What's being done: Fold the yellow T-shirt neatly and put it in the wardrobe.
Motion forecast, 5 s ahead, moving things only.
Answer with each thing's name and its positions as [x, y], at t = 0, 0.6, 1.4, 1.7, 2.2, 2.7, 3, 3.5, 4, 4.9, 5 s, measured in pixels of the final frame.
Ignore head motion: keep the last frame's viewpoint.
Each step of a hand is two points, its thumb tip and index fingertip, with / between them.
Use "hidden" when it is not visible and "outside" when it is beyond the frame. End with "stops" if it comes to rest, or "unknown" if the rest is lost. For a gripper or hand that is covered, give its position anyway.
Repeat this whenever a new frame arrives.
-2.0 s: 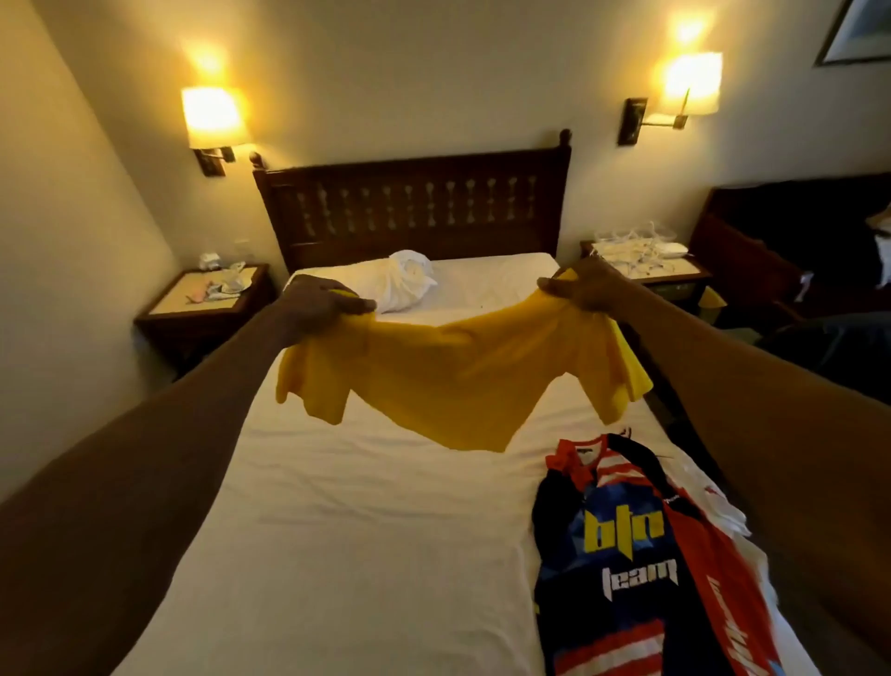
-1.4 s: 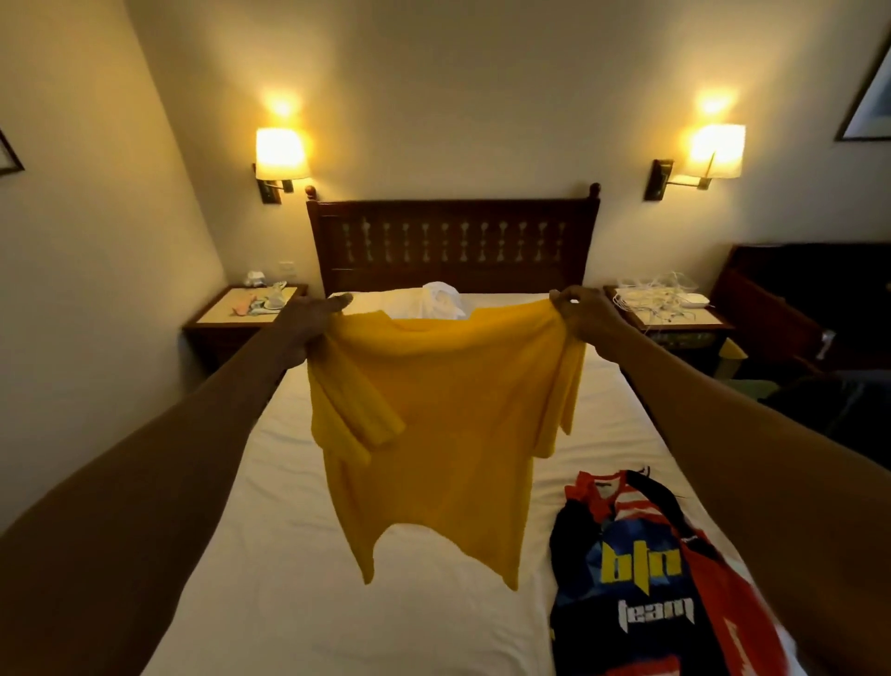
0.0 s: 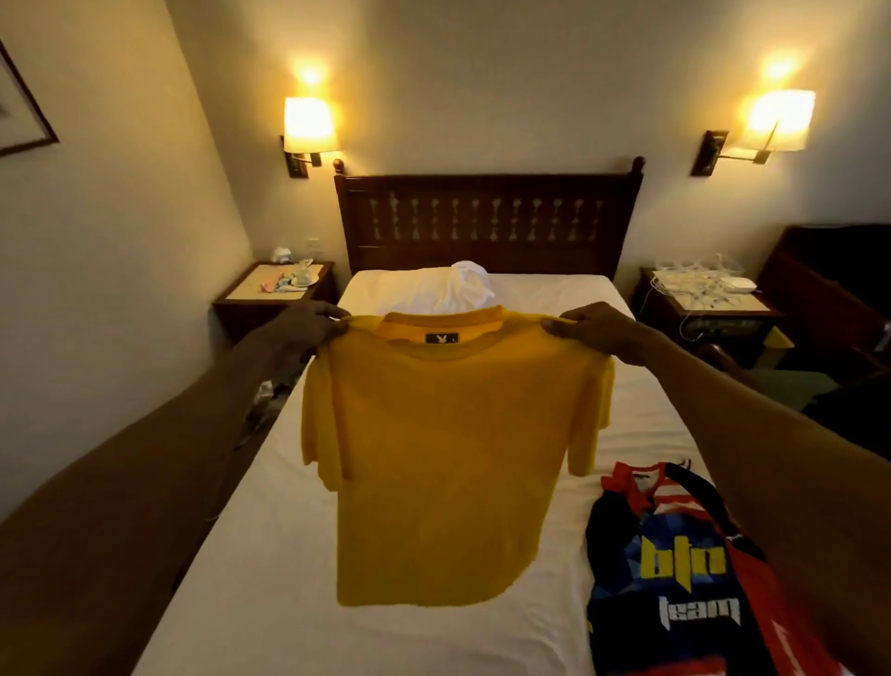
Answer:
yellow T-shirt: [445, 446] [553, 408] [564, 465] [508, 538] [442, 572] [432, 565] [418, 598] [385, 596] [334, 613] [350, 603] [348, 608]
left hand: [347, 321]/[352, 317] [486, 309]/[484, 314] [485, 381]/[479, 399] [413, 493]/[405, 484] [325, 523]/[313, 507] [326, 596]/[310, 644] [336, 645]/[329, 656] [266, 657]/[275, 661] [201, 659]/outside outside outside
right hand: [541, 321]/[548, 332] [662, 337]/[670, 370] [576, 445]/[578, 471] [445, 561]/[450, 572] [313, 624]/[322, 634] [362, 583]/[368, 566] [343, 554]/[329, 536] [308, 539]/[308, 529] [262, 563]/[258, 547] outside/[348, 667] outside/[348, 670]

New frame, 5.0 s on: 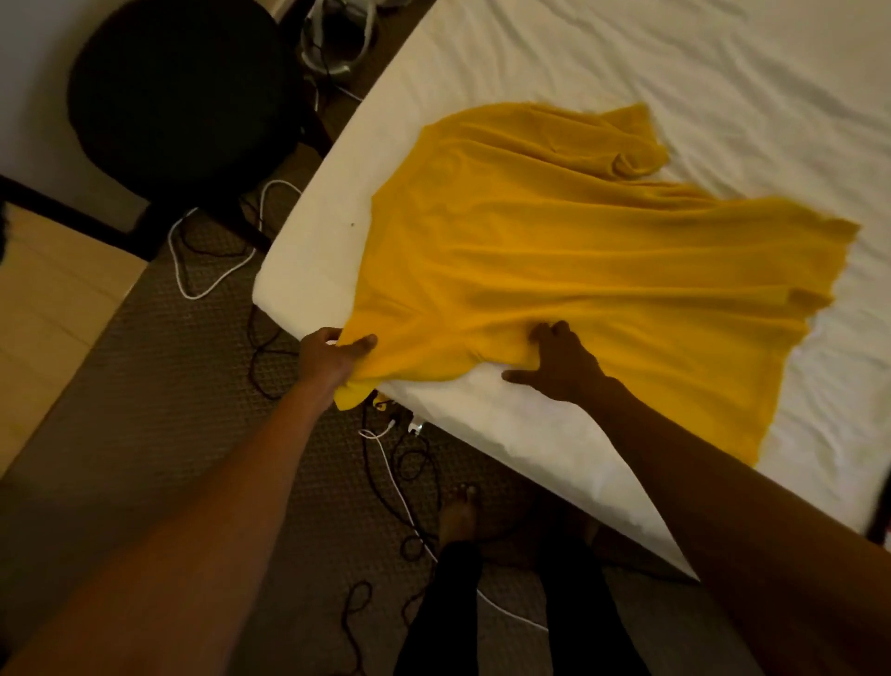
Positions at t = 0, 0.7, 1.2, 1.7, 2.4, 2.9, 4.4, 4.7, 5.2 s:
yellow T-shirt: [574, 265] [575, 261] [581, 270] [577, 275] [568, 277] [577, 284] [609, 288] [592, 294] [589, 240]
left hand: [374, 334]/[353, 339] [376, 344]/[379, 353] [368, 357]/[381, 354] [371, 374]/[350, 357] [556, 388]/[554, 385] [595, 418]/[586, 409] [627, 114]/[630, 97] [597, 133]/[593, 118] [584, 25]/[573, 19]
right hand: [507, 374]/[539, 333] [571, 373]/[565, 369] [439, 371]/[448, 381] [472, 417]/[487, 451] [746, 462]/[745, 472] [781, 510]/[800, 520] [795, 193]/[792, 166] [639, 133]/[650, 140] [630, 34]/[639, 27]

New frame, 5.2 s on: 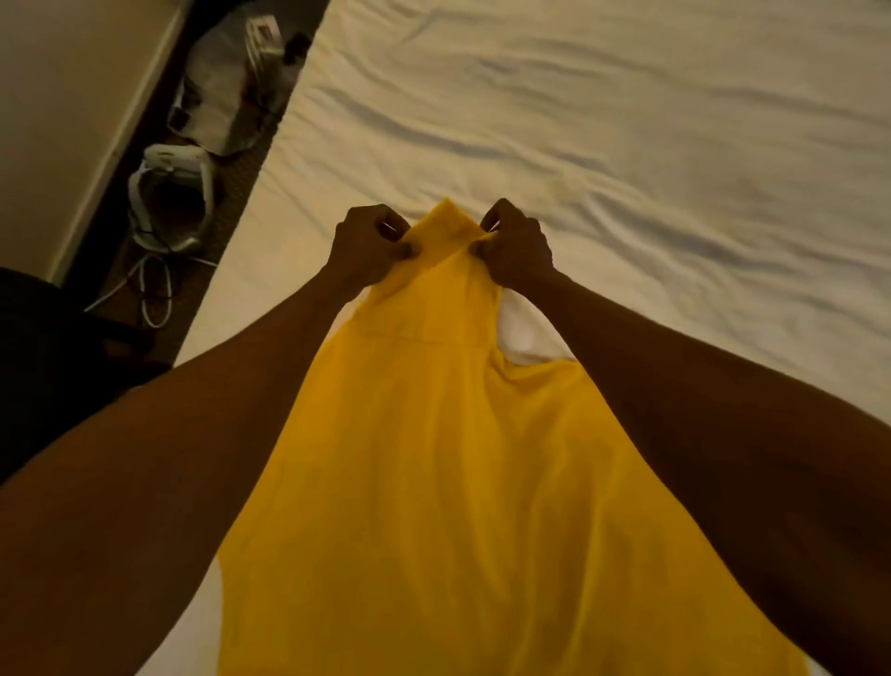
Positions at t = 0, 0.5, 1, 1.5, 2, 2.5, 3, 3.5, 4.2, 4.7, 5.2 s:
yellow T-shirt: [494, 530] [490, 536] [492, 549] [491, 555] [498, 527] [502, 516] [502, 518] [505, 521] [482, 561] [460, 573] [489, 560]
left hand: [419, 247]/[404, 235] [375, 286]/[364, 286] [328, 359]/[319, 348] [300, 369]/[291, 364] [427, 246]/[439, 230] [397, 206]/[393, 202] [396, 195]/[392, 188] [373, 231]/[361, 200] [246, 550]/[204, 592] [233, 598]/[207, 631] outside
right hand: [477, 242]/[486, 229] [469, 273]/[500, 261] [379, 313]/[347, 278] [391, 303]/[384, 267] [469, 268]/[479, 259] [491, 248]/[496, 243] [462, 235]/[492, 228] [471, 244]/[506, 228] [284, 397]/[278, 374] [274, 416]/[245, 393] [391, 507]/[394, 458]

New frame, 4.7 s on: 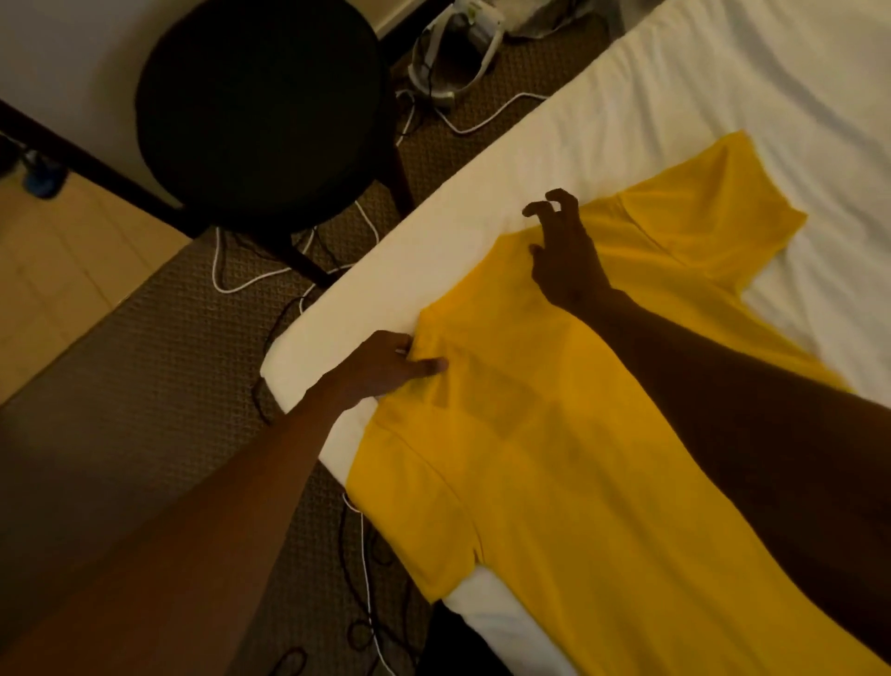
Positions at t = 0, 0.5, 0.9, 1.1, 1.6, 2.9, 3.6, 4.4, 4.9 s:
yellow T-shirt: [626, 460] [644, 470] [652, 460] [652, 460] [652, 460] [639, 491] [701, 512] [696, 449] [680, 437]
left hand: [441, 363]/[408, 373] [401, 442]/[372, 419] [554, 472]/[563, 438] [571, 500]/[585, 457] [533, 533]/[533, 475] [382, 548]/[395, 559] [376, 482]/[338, 443] [446, 364]/[436, 325] [468, 345]/[445, 349]
right hand: [538, 249]/[530, 215] [583, 379]/[603, 344] [612, 493]/[639, 458] [619, 543]/[655, 509] outside outside outside [674, 516]/[682, 516] [602, 349]/[662, 356]

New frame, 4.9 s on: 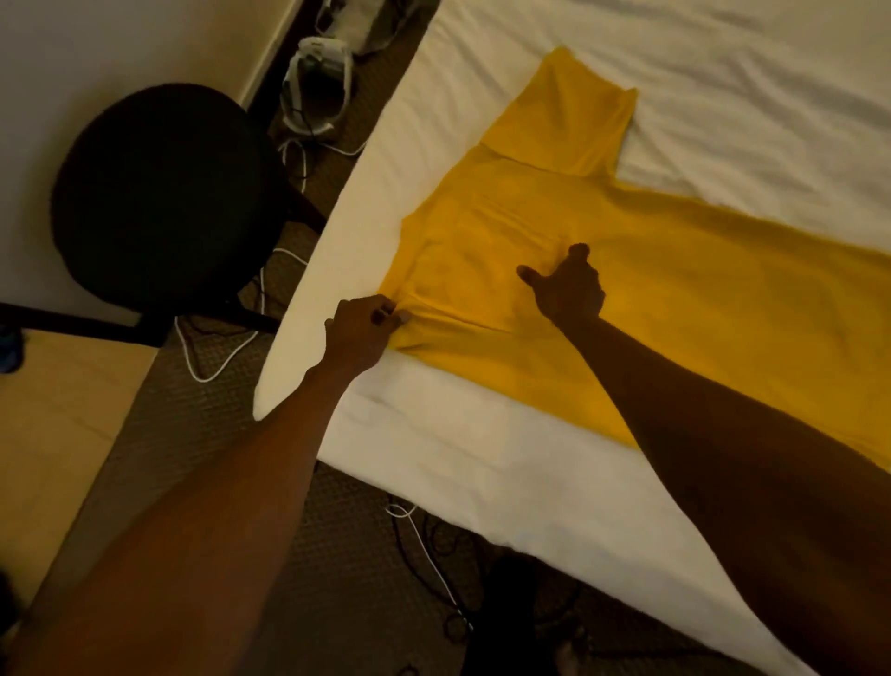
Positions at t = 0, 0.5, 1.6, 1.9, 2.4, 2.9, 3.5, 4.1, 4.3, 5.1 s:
yellow T-shirt: [626, 314] [622, 305] [607, 305] [625, 311] [627, 309] [627, 309] [612, 315] [624, 302] [613, 307] [621, 313]
left hand: [411, 311]/[395, 324] [395, 310]/[386, 322] [689, 391]/[687, 382] [720, 399]/[723, 373] [733, 444]/[733, 393] [597, 361]/[589, 317] [419, 307]/[407, 291] [403, 320]/[402, 316] [408, 347]/[410, 342] [456, 350]/[459, 324]
right hand: [523, 267]/[576, 252] [573, 268]/[588, 274] [869, 462]/[870, 447] [879, 458]/outside [787, 468]/[822, 430] [694, 333]/[696, 314] [476, 241]/[462, 219] [543, 300]/[543, 283] [586, 373]/[571, 364] [518, 368]/[507, 329]

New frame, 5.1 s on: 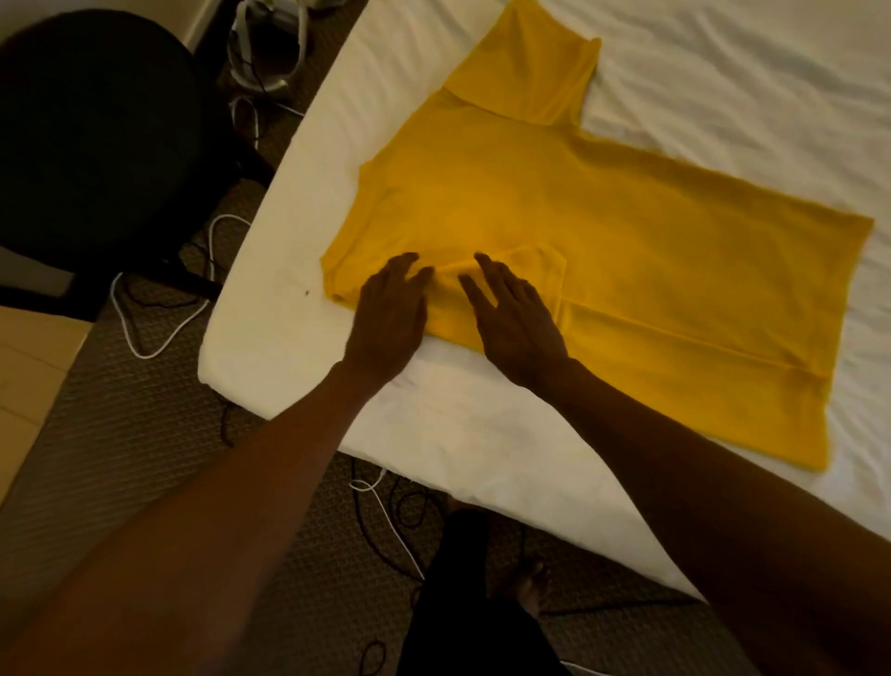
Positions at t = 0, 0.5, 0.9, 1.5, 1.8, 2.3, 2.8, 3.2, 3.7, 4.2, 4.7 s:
yellow T-shirt: [585, 265] [591, 263] [591, 263] [591, 263] [583, 282] [581, 277] [595, 287] [576, 308] [560, 309] [542, 307] [559, 308]
left hand: [419, 299]/[422, 272] [404, 320]/[394, 275] [447, 235]/[442, 207] [574, 70]/[590, 16] [569, 90]/[591, 29] [604, 49]/[557, 44] [573, 69]/[497, 72] [485, 289]/[440, 279] [571, 279]/[541, 286] [673, 299]/[673, 262] [658, 300]/[665, 261]
right hand: [483, 317]/[471, 277] [501, 304]/[509, 260] [582, 234]/[573, 224] [726, 129]/[732, 133] [680, 103]/[690, 124] [702, 175]/[721, 178] [751, 226]/[761, 237] [727, 363]/[745, 358] [793, 376]/[832, 374] [840, 355]/[844, 373] [855, 364]/[850, 389]

